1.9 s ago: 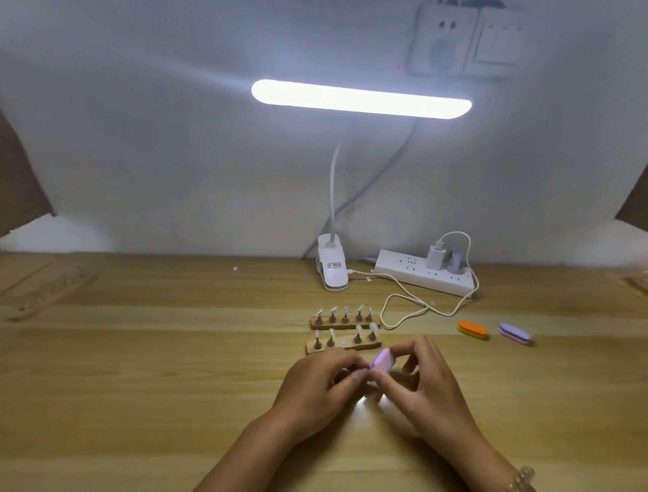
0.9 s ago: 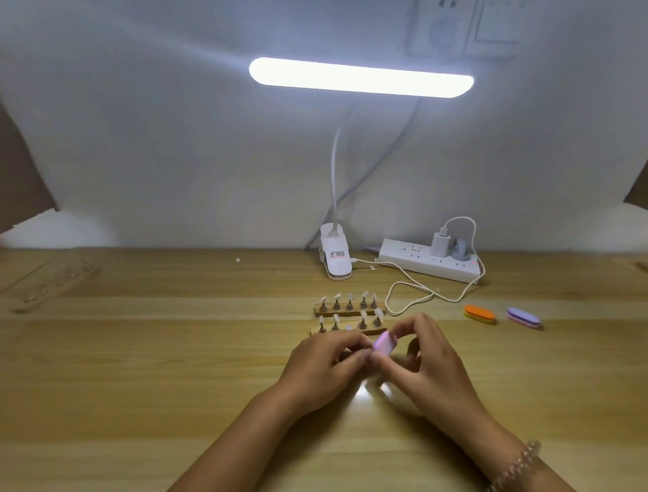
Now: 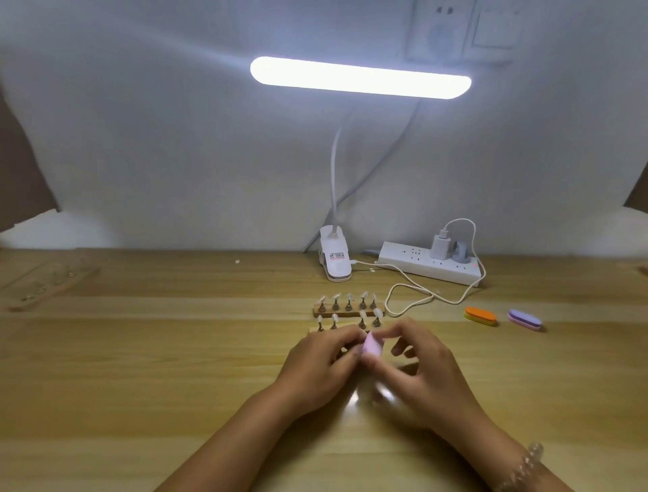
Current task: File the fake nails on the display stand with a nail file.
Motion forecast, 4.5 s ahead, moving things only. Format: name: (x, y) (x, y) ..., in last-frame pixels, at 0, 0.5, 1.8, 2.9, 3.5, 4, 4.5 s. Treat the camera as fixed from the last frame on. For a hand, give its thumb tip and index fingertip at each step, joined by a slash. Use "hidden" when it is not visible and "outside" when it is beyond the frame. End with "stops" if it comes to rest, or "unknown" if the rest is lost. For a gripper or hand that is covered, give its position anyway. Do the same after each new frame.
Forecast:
pink and purple nail buffer: (372, 346) (372, 345) (376, 340) (381, 337) (372, 353) (382, 348) (385, 338)
right hand: (362, 360)/(375, 346) (368, 364)/(380, 348) (367, 358)/(379, 339) (385, 358)/(376, 332) (366, 376)/(377, 344) (371, 371)/(388, 351) (375, 356)/(387, 342)

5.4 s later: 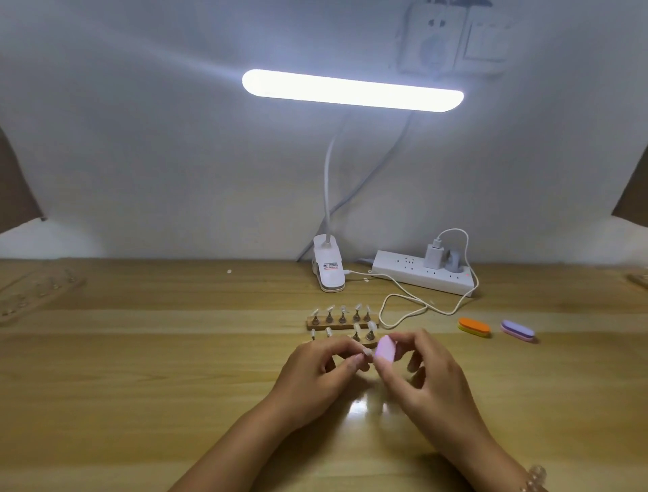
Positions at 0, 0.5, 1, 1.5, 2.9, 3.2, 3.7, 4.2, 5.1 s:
pink and purple nail buffer: (385, 350) (376, 352) (371, 360) (366, 371) (367, 361) (374, 351) (367, 357) (362, 366) (365, 359)
left hand: (364, 357)/(375, 361) (362, 360)/(373, 367) (358, 356)/(371, 361) (361, 359)/(372, 365) (361, 361)/(370, 364) (359, 357)/(370, 362) (354, 357)/(369, 358) (356, 365)/(364, 368) (356, 356)/(368, 361)
right hand: (373, 363)/(382, 349) (366, 372)/(381, 352) (360, 384)/(381, 361) (358, 395)/(375, 368) (356, 380)/(380, 367) (364, 370)/(379, 353) (358, 377)/(376, 359) (354, 380)/(370, 364) (356, 375)/(368, 354)

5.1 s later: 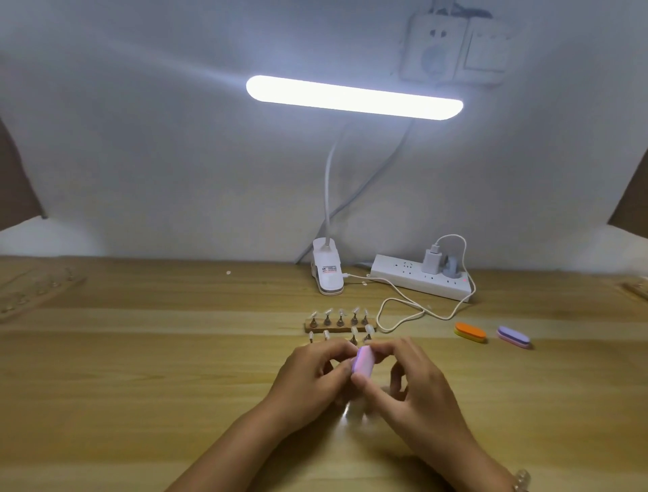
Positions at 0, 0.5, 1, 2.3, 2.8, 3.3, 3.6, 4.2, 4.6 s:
pink and purple nail buffer: (362, 362) (361, 370) (362, 367) (365, 361) (372, 359) (374, 360) (365, 364) (372, 362) (376, 358)
left hand: (353, 360)/(365, 364) (354, 360)/(366, 367) (354, 360)/(367, 366) (354, 357)/(368, 365) (354, 358)/(366, 367) (355, 358)/(367, 366) (354, 361)/(367, 365) (365, 375)/(364, 377) (361, 359)/(368, 365)
right hand: (353, 378)/(365, 357) (352, 392)/(365, 365) (353, 388)/(364, 360) (354, 377)/(362, 352) (359, 383)/(373, 359) (362, 383)/(374, 359) (358, 380)/(366, 363) (361, 371)/(386, 370) (365, 367)/(381, 361)

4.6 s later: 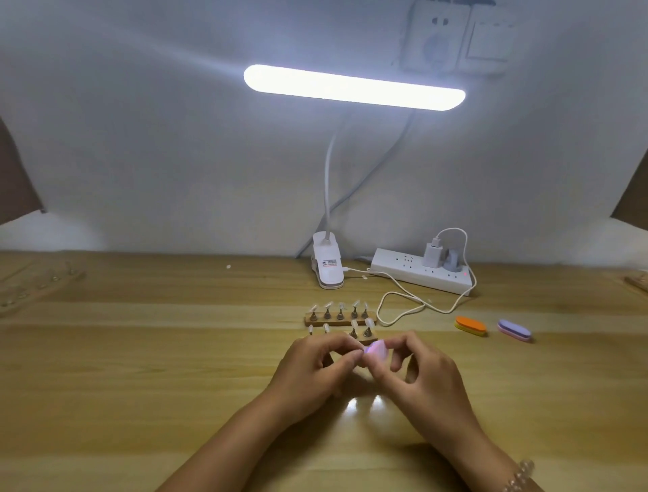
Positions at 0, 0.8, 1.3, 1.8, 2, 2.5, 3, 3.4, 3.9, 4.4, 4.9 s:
pink and purple nail buffer: (376, 351) (370, 354) (374, 351) (373, 352) (366, 358) (367, 355) (370, 351) (391, 338) (396, 358) (398, 368) (402, 365)
fake nail on metal holder: hidden hidden hidden hidden hidden hidden (357, 355) (360, 349) (365, 348) (367, 354) (370, 353)
left hand: (361, 352)/(368, 359) (356, 352)/(364, 361) (353, 358)/(362, 361) (360, 366)/(360, 364) (362, 368)/(360, 367) (355, 360)/(363, 361) (354, 356)/(364, 361) (358, 351)/(361, 355) (366, 355)/(366, 352) (369, 362)/(363, 350) (335, 345)/(314, 313)
right hand: (365, 360)/(381, 354) (357, 373)/(375, 356) (364, 363)/(380, 352) (363, 361)/(380, 355) (354, 369)/(375, 363) (357, 367)/(365, 345) (358, 368)/(369, 341) (379, 345)/(392, 341) (387, 366)/(381, 348) (364, 365)/(369, 354) (369, 362)/(375, 352)

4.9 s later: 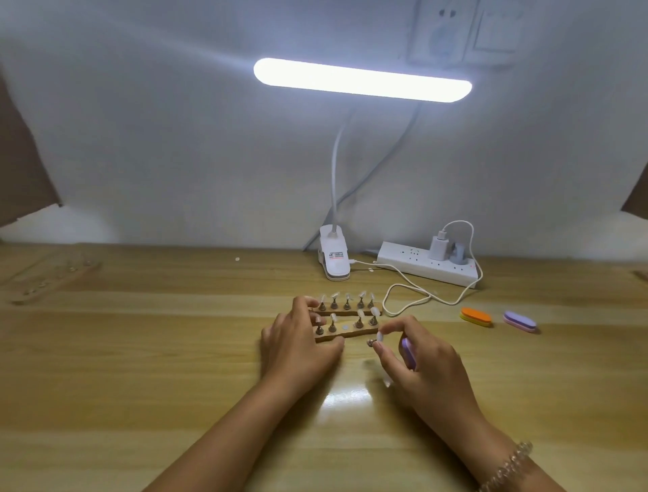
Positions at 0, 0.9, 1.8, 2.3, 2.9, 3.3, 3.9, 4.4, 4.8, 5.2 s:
pink and purple nail buffer: (407, 352) (403, 355) (394, 366) (395, 364) (403, 355) (401, 357) (375, 335) (379, 341) (365, 353) (380, 333)
wooden nail display stand: (345, 330) (370, 351) (371, 340) (370, 341) (348, 329) stops
fake nail on metal holder: (376, 340) (376, 342) hidden hidden (348, 321) stops
fake nail on metal holder: (333, 324) (363, 344) (361, 348) (363, 348) (373, 343) (372, 347) (365, 340) (365, 342) (365, 338) (365, 334)
left hand: (342, 333)/(321, 302) (360, 353)/(365, 336) (358, 347)/(359, 329) (365, 350)/(365, 334) (351, 341)/(351, 321) (374, 353)/(371, 346) (367, 346)/(373, 353) (361, 347)/(369, 348) (358, 347)/(370, 346) (366, 343)/(372, 348)
right hand: (374, 349)/(380, 339) (374, 356)/(376, 338) (365, 363)/(365, 350) (365, 361)/(366, 349) (370, 353)/(375, 343) (366, 354)/(373, 345) (374, 350)/(366, 303) (363, 358)/(395, 351) (352, 372)/(386, 363) (385, 341)/(369, 335)

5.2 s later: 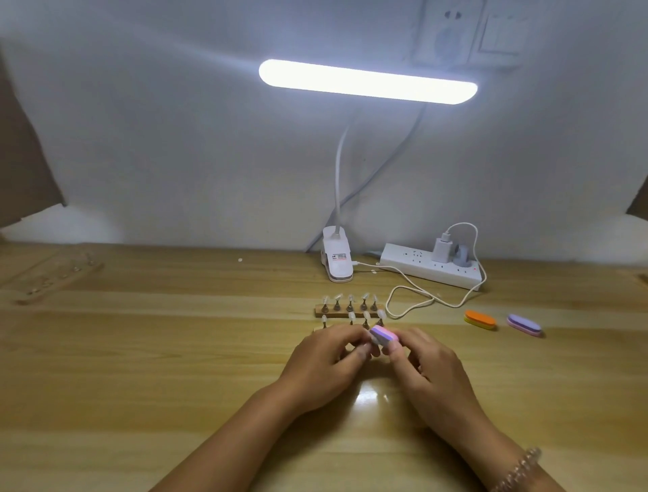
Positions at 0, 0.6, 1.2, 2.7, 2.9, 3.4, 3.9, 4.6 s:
pink and purple nail buffer: (384, 336) (396, 340) (378, 338) (377, 348) (384, 339) (369, 349) (386, 339) (371, 357)
left hand: (370, 345)/(376, 351) (373, 353)/(378, 354) (366, 344)/(373, 347) (367, 353)/(376, 352) (369, 352)/(376, 351) (364, 347)/(375, 346) (371, 351)/(376, 350) (366, 359)/(372, 354)
right hand: (389, 344)/(373, 337) (386, 345)/(389, 336) (383, 349)/(377, 336) (366, 358)/(384, 345) (375, 349)/(390, 337) (359, 364)/(376, 348) (375, 349)/(387, 335) (359, 368)/(375, 351)

